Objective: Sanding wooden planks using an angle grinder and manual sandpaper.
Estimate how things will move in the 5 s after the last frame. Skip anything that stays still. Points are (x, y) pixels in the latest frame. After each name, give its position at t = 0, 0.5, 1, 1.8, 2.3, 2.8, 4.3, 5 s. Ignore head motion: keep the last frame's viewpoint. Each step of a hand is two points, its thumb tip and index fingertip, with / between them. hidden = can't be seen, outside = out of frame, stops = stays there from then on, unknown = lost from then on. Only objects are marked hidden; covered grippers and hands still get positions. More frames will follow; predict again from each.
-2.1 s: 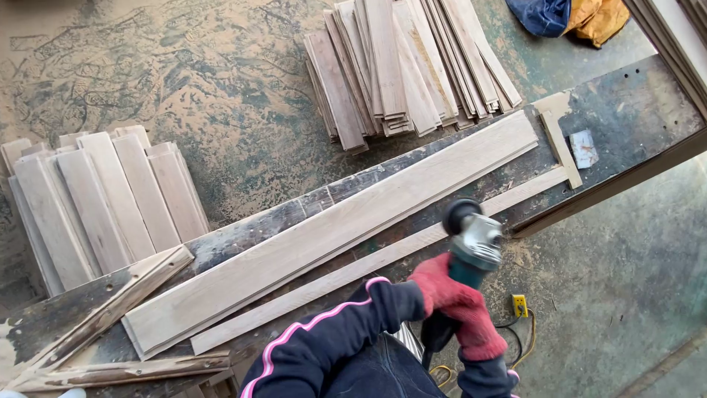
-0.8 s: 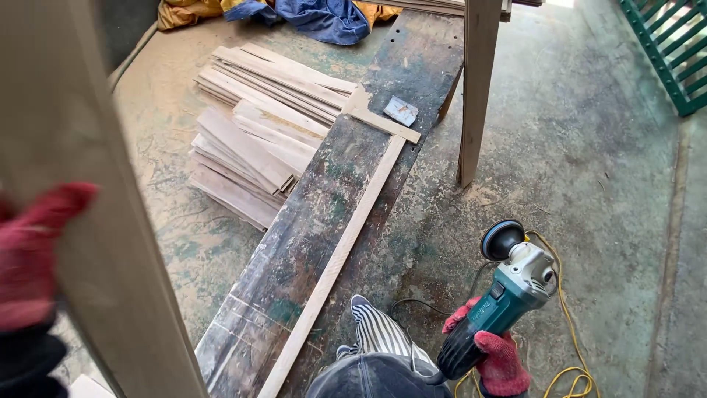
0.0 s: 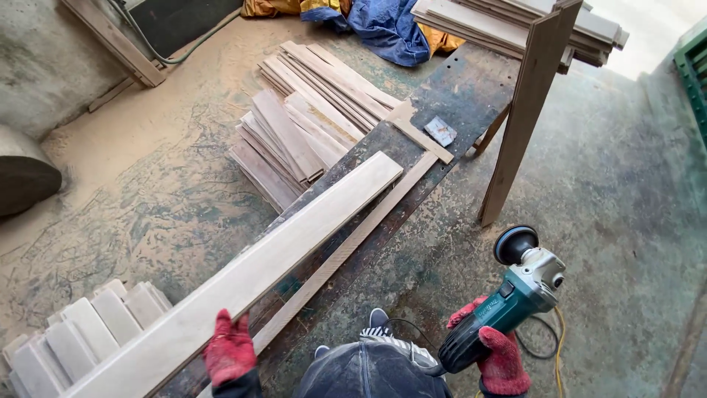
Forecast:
teal and silver angle grinder: (513, 298) (543, 264) (534, 256) (530, 252) (456, 275) (379, 299) (261, 321) (252, 336)
long pale wooden plank: (226, 293) (264, 288) (265, 275) (276, 281) (302, 262) stops
left hand: (215, 317)/(216, 314) (257, 300)/(256, 298) (256, 295)/(257, 293) (292, 262)/(262, 260) (202, 365)/(175, 373) outside (272, 336)/(270, 319) (258, 351)/(262, 333)
right hand: (484, 335)/(478, 300) (520, 298)/(506, 270) (517, 286)/(505, 262) (512, 283)/(499, 260) unknown

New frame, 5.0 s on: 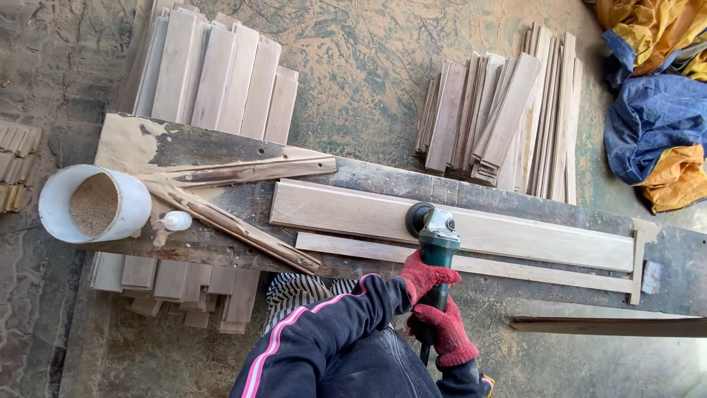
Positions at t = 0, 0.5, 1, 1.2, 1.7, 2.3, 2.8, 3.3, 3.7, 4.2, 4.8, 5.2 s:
teal and silver angle grinder: (437, 254) (415, 250) (386, 246) (373, 243) (336, 234) (305, 227) (305, 243) (317, 230) (311, 234) (303, 247) (413, 237) (406, 236)
left hand: (453, 278)/(442, 260) (433, 273)/(423, 258) (403, 268)/(394, 251) (391, 265)/(381, 249) (354, 255)/(347, 239) (326, 244)/(319, 232) (328, 258)/(322, 251) (338, 247)/(331, 237) (333, 250)/(327, 242) (329, 262)/(326, 257) (427, 258)/(421, 248) (421, 257)/(415, 246)
right hand: (421, 311)/(422, 299) (405, 309)/(406, 298) (380, 307)/(383, 291) (368, 305)/(372, 291) (337, 299)/(342, 279) (313, 291)/(320, 264) (322, 308)/(325, 276) (333, 294)/(334, 270) (331, 297)/(332, 272) (329, 311)/(328, 278) (400, 295)/(401, 287) (395, 295)/(398, 285)

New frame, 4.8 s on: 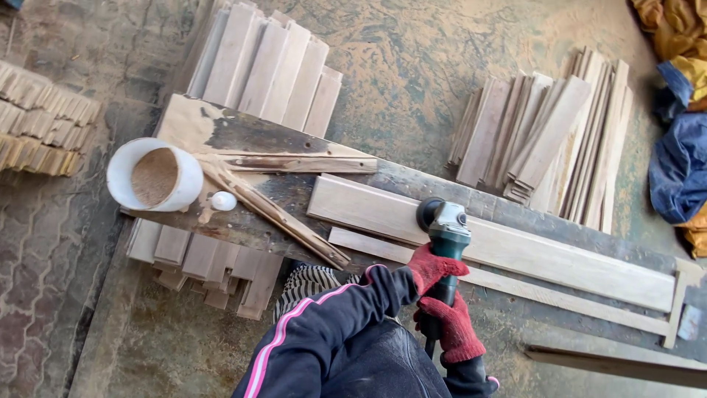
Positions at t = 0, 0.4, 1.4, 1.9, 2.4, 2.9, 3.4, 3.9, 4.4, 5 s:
teal and silver angle grinder: (446, 247) (439, 245) (404, 227) (497, 259) (464, 249) (365, 216) (408, 231) (369, 217) (474, 249) (361, 220)
left hand: (460, 269)/(453, 258) (454, 267)/(447, 255) (425, 246)/(416, 235) (518, 280)/(503, 267) (484, 270)/(471, 258) (383, 236)/(378, 224) (425, 247)/(413, 235) (391, 229)/(379, 222) (489, 271)/(478, 261) (381, 236)/(373, 227)
right hand: (427, 302)/(428, 295) (422, 302)/(425, 292) (406, 288)/(407, 271) (481, 312)/(479, 304) (451, 305)/(452, 295) (362, 277)/(365, 263) (386, 290)/(398, 282) (365, 283)/(376, 268) (448, 295)/(447, 291) (351, 282)/(362, 270)

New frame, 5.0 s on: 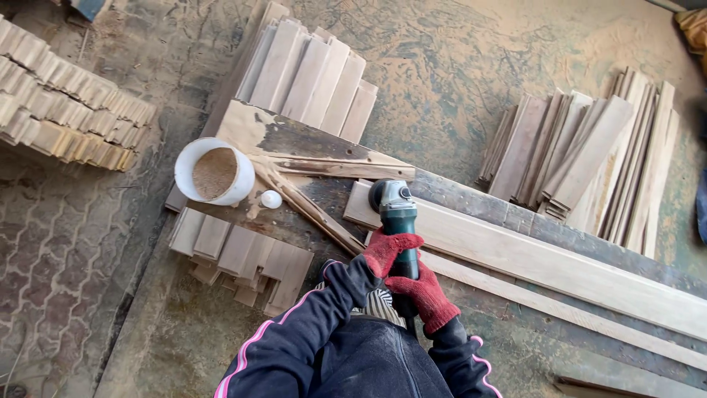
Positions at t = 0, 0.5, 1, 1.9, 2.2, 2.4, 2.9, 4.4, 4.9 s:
teal and silver angle grinder: (399, 224) (426, 232) (529, 288) (389, 242) (390, 240) (435, 259) (370, 238) (447, 250) (395, 239)
left hand: (417, 242)/(409, 233) (446, 252)/(433, 241) (544, 312)/(530, 298) (414, 259)/(403, 248) (413, 258)/(405, 248) (453, 278)/(444, 266) (392, 254)/(387, 247) (465, 271)/(455, 260) (420, 257)/(408, 246)
right hand: (387, 283)/(397, 274) (409, 290)/(421, 282) (499, 332)/(497, 327) (386, 304)/(394, 288) (391, 306)/(397, 285) (428, 319)/(430, 304) (379, 299)/(381, 279) (436, 307)/(437, 297) (391, 300)/(401, 283)

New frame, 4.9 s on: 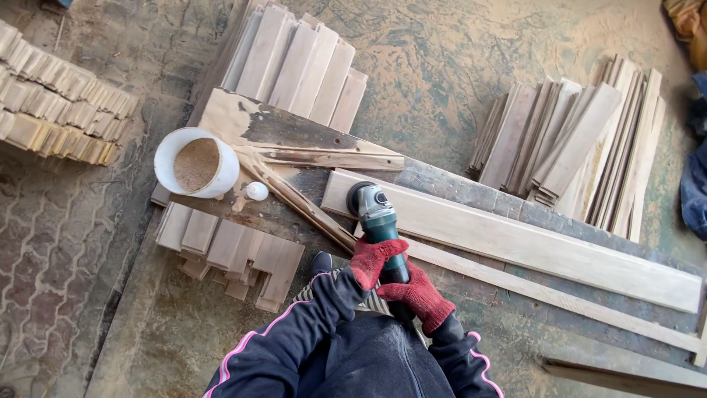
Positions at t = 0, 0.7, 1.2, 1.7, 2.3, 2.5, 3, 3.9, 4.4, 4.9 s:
teal and silver angle grinder: (381, 230) (445, 259) (375, 243) (434, 264) (404, 239) (456, 248) (517, 262) (507, 248) (495, 258) (451, 256)
left hand: (407, 248)/(395, 237) (462, 283)/(454, 268) (403, 262)/(392, 251) (450, 287)/(442, 271) (430, 259)/(420, 248) (472, 266)/(461, 254) (530, 286)/(509, 267) (524, 268)/(504, 255) (516, 279)/(499, 265) (475, 274)/(460, 265)
right hand: (378, 291)/(388, 274) (428, 318)/(430, 305) (370, 310)/(378, 288) (418, 320)/(420, 310) (398, 300)/(404, 280) (440, 300)/(450, 292) (493, 305)/(498, 303) (487, 290)/(483, 289) (478, 304)/(474, 300) (445, 311)/(443, 293)

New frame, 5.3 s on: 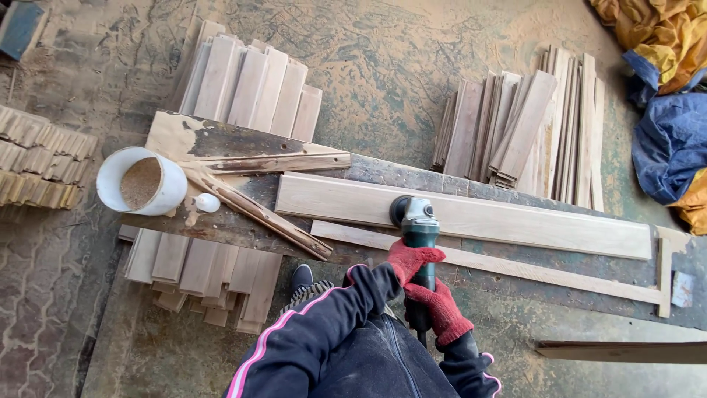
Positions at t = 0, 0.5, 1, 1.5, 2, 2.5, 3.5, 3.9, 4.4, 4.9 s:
teal and silver angle grinder: (419, 239) (423, 237) (357, 222) (412, 226) (433, 237) (326, 216) (397, 223) (339, 214) (454, 229) (438, 240)
left hand: (438, 256)/(426, 247) (440, 254)/(427, 246) (379, 229)/(366, 225) (431, 233)/(418, 228) (450, 246)/(439, 239) (340, 227)/(338, 223) (413, 235)/(402, 228) (362, 220)/(351, 219) (470, 241)/(458, 233) (456, 251)/(442, 241)
right hand: (411, 288)/(411, 284) (411, 284)/(410, 283) (348, 276)/(360, 263) (402, 276)/(411, 270) (427, 279)/(423, 278) (321, 267)/(325, 263) (373, 265)/(382, 266) (335, 263)/(346, 256) (441, 271)/(437, 269) (427, 287)/(424, 280)

